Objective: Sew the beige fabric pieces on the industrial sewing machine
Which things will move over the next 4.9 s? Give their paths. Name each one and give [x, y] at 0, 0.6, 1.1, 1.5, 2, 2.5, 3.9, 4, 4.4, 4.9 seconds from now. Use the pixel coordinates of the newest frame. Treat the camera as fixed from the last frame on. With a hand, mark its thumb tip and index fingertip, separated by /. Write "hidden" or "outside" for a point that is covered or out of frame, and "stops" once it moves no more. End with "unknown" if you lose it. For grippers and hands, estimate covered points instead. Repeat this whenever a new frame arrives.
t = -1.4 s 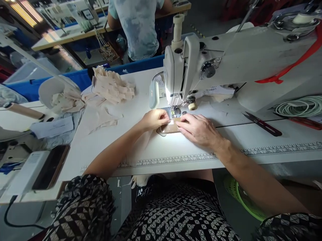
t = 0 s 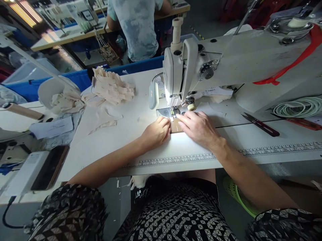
small pale fabric strip: [173, 120] [173, 116] [170, 117] [168, 117] [165, 118] [160, 125] [160, 133] [160, 132] [168, 125] [169, 124]
sheer beige fabric panel: [153, 134] [154, 129] [153, 126] [149, 120] [147, 133] [148, 151] [166, 154] [167, 154] hidden hidden
sheer beige fabric panel: [105, 119] [105, 119] [105, 119] [105, 119] [105, 119] [105, 119] [115, 151] [117, 155] [142, 146] [138, 141]
left hand: [170, 129]/[172, 126] [172, 124]/[172, 125] [172, 123]/[171, 125] [170, 120]/[170, 122] [157, 117]/[152, 125] [155, 128]/[155, 135] unknown
right hand: [179, 122]/[175, 120] [183, 119]/[179, 117] [184, 109]/[190, 118] [186, 108]/[187, 115] [169, 125]/[171, 124] [160, 126]/[158, 124] [166, 146]/[162, 137] [166, 144]/[162, 135] [170, 137]/[171, 132] [171, 137]/[168, 129]

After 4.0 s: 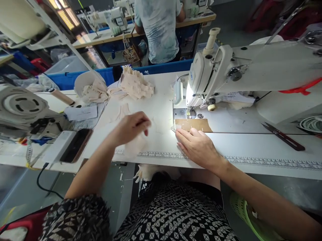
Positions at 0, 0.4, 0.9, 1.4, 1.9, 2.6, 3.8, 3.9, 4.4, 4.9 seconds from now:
small pale fabric strip: [174, 129] [183, 123] [184, 123] [185, 122] [185, 122] [187, 121] hidden hidden hidden hidden
sheer beige fabric panel: [135, 142] [157, 139] [153, 134] [153, 134] [153, 134] [149, 132] [150, 129] [150, 129] [151, 127] [151, 134]
left hand: [152, 123]/[149, 126] [182, 122]/[178, 125] [181, 121]/[178, 123] [180, 121]/[178, 124] [179, 122]/[178, 124] [181, 127]/[186, 126] [186, 124]/[185, 125] stops
right hand: [178, 141]/[176, 133] [184, 135]/[184, 131] [184, 135]/[181, 128] [191, 130]/[189, 129] [190, 131]/[188, 128] [187, 130]/[186, 128] [201, 115]/[196, 116] [202, 111]/[197, 116] [201, 109]/[200, 118] [193, 122]/[189, 116]

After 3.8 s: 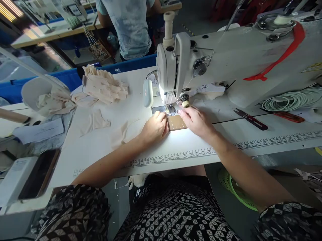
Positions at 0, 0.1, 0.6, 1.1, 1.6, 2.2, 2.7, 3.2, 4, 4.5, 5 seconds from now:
sheer beige fabric panel: hidden hidden hidden hidden [151, 134] [171, 174] hidden hidden hidden hidden hidden
sheer beige fabric panel: [131, 135] [131, 135] [131, 133] [132, 140] [134, 147] [137, 181] [139, 182] hidden hidden hidden hidden
small pale fabric strip: hidden hidden hidden hidden hidden hidden hidden [198, 119] [161, 122] stops
right hand: [180, 111]/[176, 112] [180, 107]/[177, 112] [179, 105]/[180, 113] [173, 119]/[169, 113] [147, 172]/[144, 144] [179, 162]/[174, 165] [196, 158]/[190, 154] [194, 116]/[195, 118] [171, 127]/[169, 125] stops

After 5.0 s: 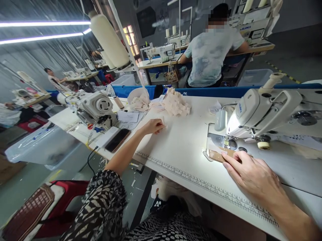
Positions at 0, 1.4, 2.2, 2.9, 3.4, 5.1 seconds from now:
small pale fabric strip: [216, 149] [221, 148] [223, 149] [225, 149] [223, 146] [216, 142]
sheer beige fabric panel: [160, 127] [195, 150] [186, 153] [198, 150] [198, 148] [191, 144]
left hand: [164, 127]/[160, 128] [222, 150]/[216, 150] [218, 149]/[213, 148] [218, 150]/[220, 152] [217, 154]/[219, 153] [204, 135]/[201, 139]
right hand: [225, 159]/[222, 155] [221, 158]/[222, 158] [231, 159]/[226, 158] [224, 158]/[222, 158] [234, 154]/[228, 152] [231, 152]/[224, 150]

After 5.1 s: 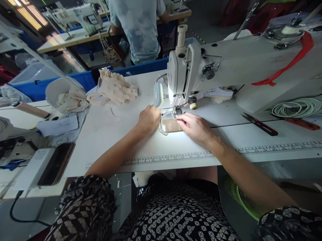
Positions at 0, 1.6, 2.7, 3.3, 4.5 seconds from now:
small pale fabric strip: [169, 116] [167, 128] [172, 121] [173, 120] hidden
sheer beige fabric panel: [148, 127] [178, 140] hidden hidden hidden
sheer beige fabric panel: [108, 115] [127, 153] [137, 137] [137, 133] [131, 134]
left hand: [158, 114]/[157, 118] [132, 130]/[132, 136] [168, 120]/[167, 122] [168, 118]/[167, 119] [173, 124]/[173, 123]
right hand: [180, 120]/[176, 121] [181, 132]/[173, 132] [185, 127]/[177, 126] [179, 127]/[175, 124] [189, 119]/[181, 119]

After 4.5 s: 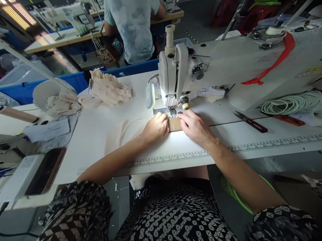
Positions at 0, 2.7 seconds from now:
sheer beige fabric panel: [126, 136] [149, 176]
left hand: [168, 124]/[168, 123] [149, 177]/[147, 169]
right hand: [183, 119]/[176, 119] [176, 168]/[174, 165]

